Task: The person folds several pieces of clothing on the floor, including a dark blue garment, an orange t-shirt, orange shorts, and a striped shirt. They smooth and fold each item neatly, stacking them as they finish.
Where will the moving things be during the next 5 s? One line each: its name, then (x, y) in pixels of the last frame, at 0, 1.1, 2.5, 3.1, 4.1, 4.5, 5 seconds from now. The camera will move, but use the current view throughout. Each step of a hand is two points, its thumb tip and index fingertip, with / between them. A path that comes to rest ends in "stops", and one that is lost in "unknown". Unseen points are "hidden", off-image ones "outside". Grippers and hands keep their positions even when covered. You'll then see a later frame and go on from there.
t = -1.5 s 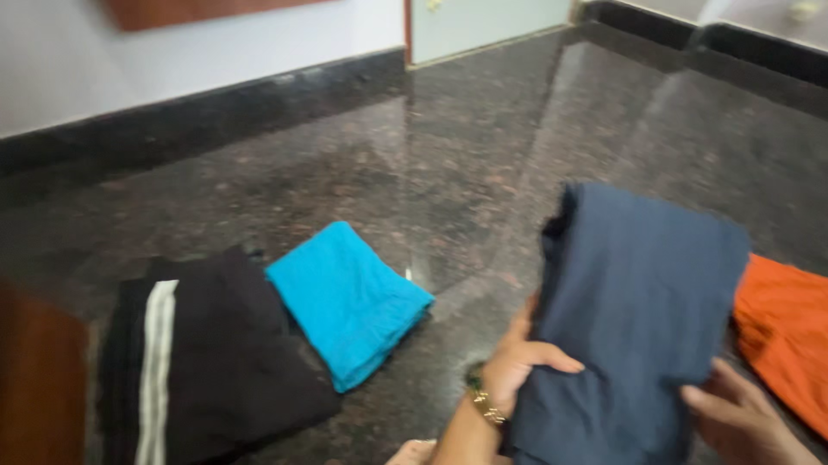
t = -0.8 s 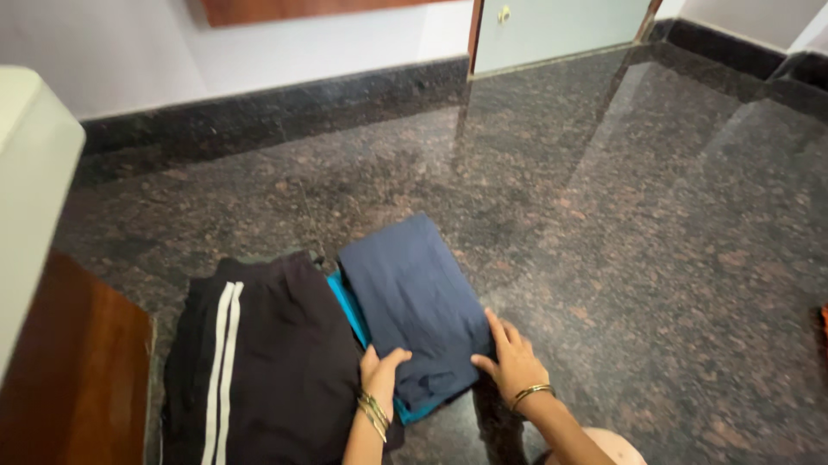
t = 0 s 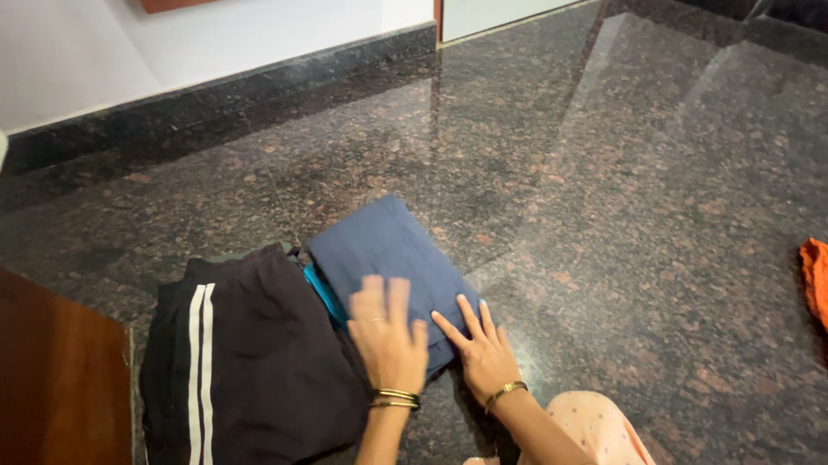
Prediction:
orange t-shirt with white dot print: hidden outside outside (692, 444) outside outside hidden
left hand: (416, 332)/(395, 290) outside (737, 380)/(690, 346) outside/(735, 428) outside outside unknown
right hand: (469, 345)/(436, 311) outside outside outside outside outside unknown

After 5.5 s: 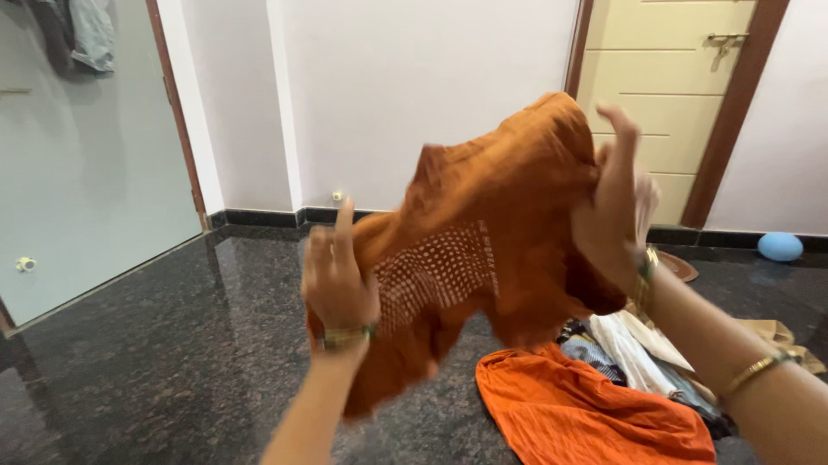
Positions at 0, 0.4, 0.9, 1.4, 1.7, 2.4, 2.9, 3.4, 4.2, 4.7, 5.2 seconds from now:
orange t-shirt with white dot print: (466, 245) (490, 381) (430, 371) (411, 365) (422, 435) (363, 393) (414, 446) (408, 442) (406, 435) (398, 361) (333, 383)
left hand: (367, 258)/(359, 231) (418, 422)/(403, 417) (314, 367)/(319, 359) (315, 444)/(325, 411) outside outside outside outside outside (284, 286)/(293, 277) (148, 377)/(143, 363)
right hand: (594, 186)/(604, 147) (570, 329)/(551, 310) (532, 226)/(511, 229) (562, 314)/(552, 313) (554, 387)/(555, 392) (505, 318)/(520, 324) outside outside (506, 457)/(492, 458) (532, 277)/(527, 280) (409, 462)/(382, 435)

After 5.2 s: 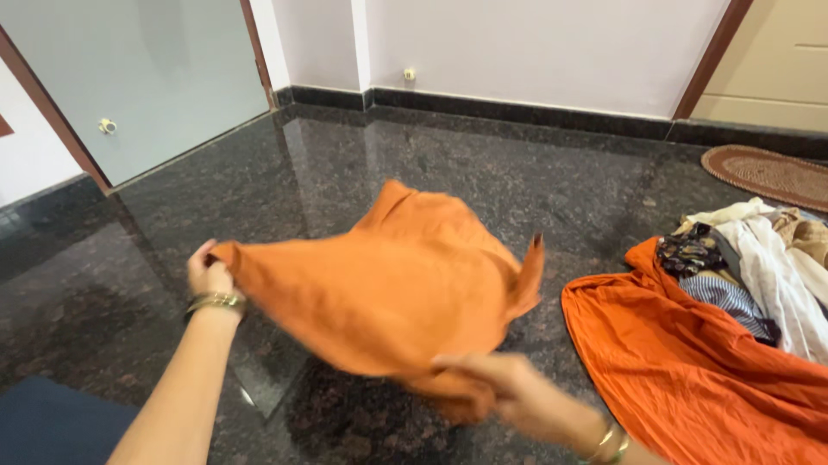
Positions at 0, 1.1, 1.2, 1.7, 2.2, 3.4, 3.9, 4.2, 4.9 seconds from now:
orange t-shirt with white dot print: (401, 291) (396, 337) (416, 333) (434, 345) (388, 349) (397, 352) (421, 349) (421, 349) (421, 362)
left hand: (223, 254)/(218, 240) (347, 452)/(349, 400) (356, 439)/(362, 386) (320, 412)/(349, 381) (374, 455)/(390, 405) (253, 445)/(259, 442) (255, 375)/(258, 374) (254, 405)/(248, 404) (243, 417)/(225, 406)
right hand: (481, 393)/(453, 359) (564, 382)/(556, 373) (580, 392)/(577, 385) (534, 448)/(536, 444) (611, 414)/(606, 401) (577, 430)/(558, 414) (601, 370)/(589, 372) (581, 383)/(579, 382) (587, 402)/(608, 411)

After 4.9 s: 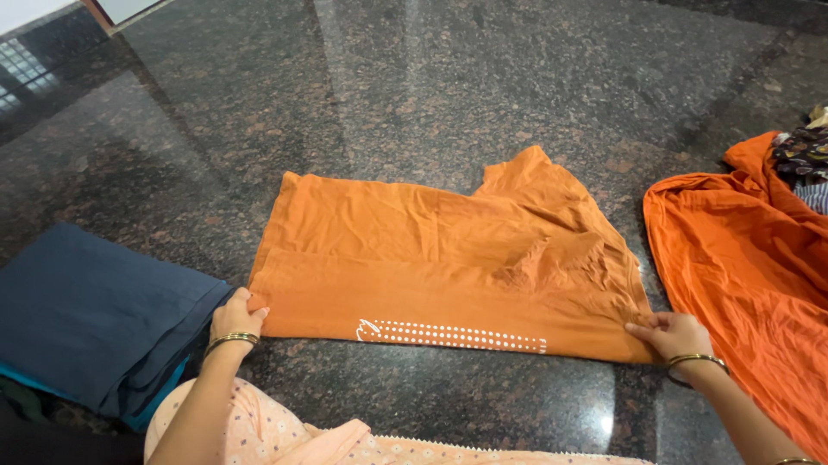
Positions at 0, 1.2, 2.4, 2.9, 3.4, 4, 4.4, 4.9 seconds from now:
orange t-shirt with white dot print: (453, 269) (448, 262) (443, 282) (439, 286) (438, 290) (435, 289) (427, 291) (438, 293)
left hand: (266, 308)/(247, 296) (507, 286)/(522, 274) (424, 249)/(425, 221) (415, 212)/(422, 202) (380, 267)/(384, 258) (510, 261)/(523, 238) (495, 301)/(501, 293) (501, 308)/(507, 296)
right hand: (629, 323)/(650, 334) (609, 297)/(605, 285) (591, 216)/(595, 210) (568, 203)/(567, 194) (618, 283)/(611, 280) (587, 286)/(593, 278) (596, 308)/(604, 300) (552, 273)/(556, 261)

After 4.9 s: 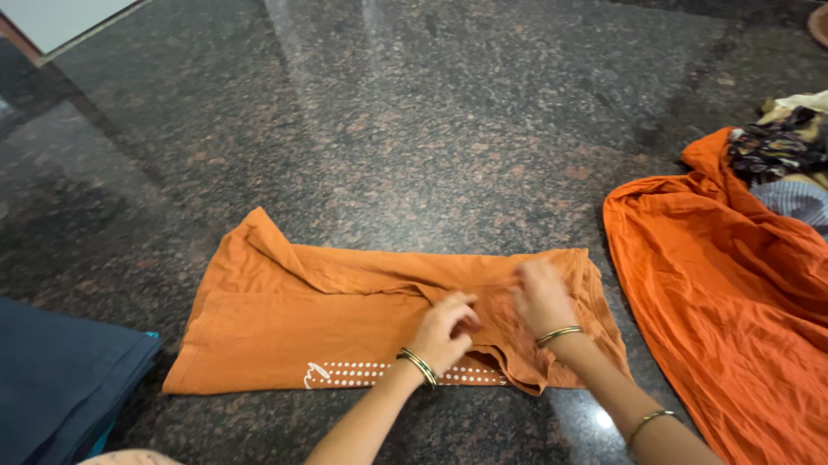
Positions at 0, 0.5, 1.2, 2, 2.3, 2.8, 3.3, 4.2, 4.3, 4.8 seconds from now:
orange t-shirt with white dot print: (395, 323) (405, 322) (411, 334) (415, 336) (412, 330) (407, 326) (400, 326) (397, 313) (395, 315) (398, 321)
left hand: (462, 334)/(467, 320) (319, 286)/(332, 272) (255, 334)/(258, 324) (235, 342)/(241, 325) (363, 333)/(370, 316) (401, 307)/(405, 299) (444, 305)/(439, 300) (486, 350)/(494, 327) (483, 339)/(491, 327) (473, 346)/(478, 332)
right hand: (514, 289)/(517, 276) (449, 301)/(454, 287) (465, 308)/(462, 297) (483, 317)/(479, 301) (486, 338)/(481, 321) (529, 288)/(524, 275) (564, 302)/(573, 298) (594, 342)/(588, 309) (586, 355)/(581, 318) (576, 380)/(584, 339)

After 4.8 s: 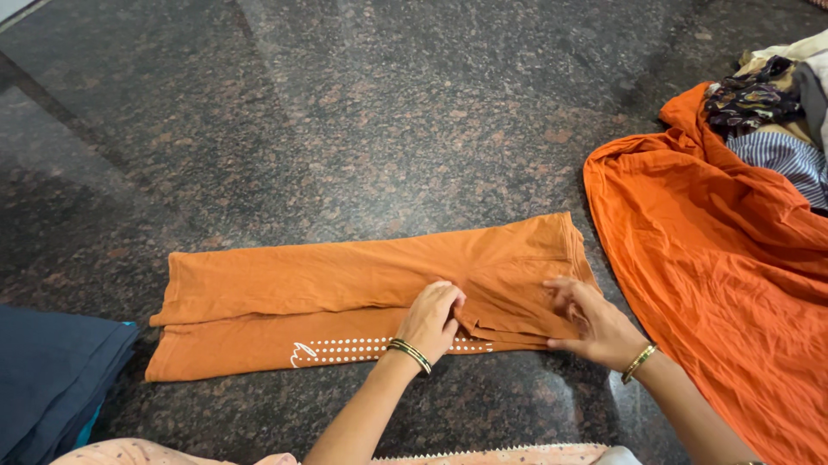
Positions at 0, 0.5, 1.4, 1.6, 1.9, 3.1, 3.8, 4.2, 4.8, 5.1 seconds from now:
orange t-shirt with white dot print: (378, 300) (376, 303) (387, 305) (395, 309) (398, 310) (489, 299) (482, 307) (500, 302) (465, 287) (458, 273)
left hand: (453, 320)/(458, 306) (459, 282)/(448, 285) (301, 287)/(260, 293) (219, 306)/(149, 327) (200, 296)/(187, 309) (453, 329)/(439, 285) (440, 322)/(407, 281) (451, 299)/(456, 281) (471, 409)/(501, 357) (357, 304)/(356, 310)
right hand: (553, 346)/(560, 306) (554, 279)/(562, 294) (451, 315)/(456, 268) (441, 314)/(450, 266) (380, 345)/(379, 294) (566, 279)/(574, 261) (557, 302)/(587, 269) (560, 278)/(517, 302) (516, 298)/(492, 304) (477, 311)/(472, 295)

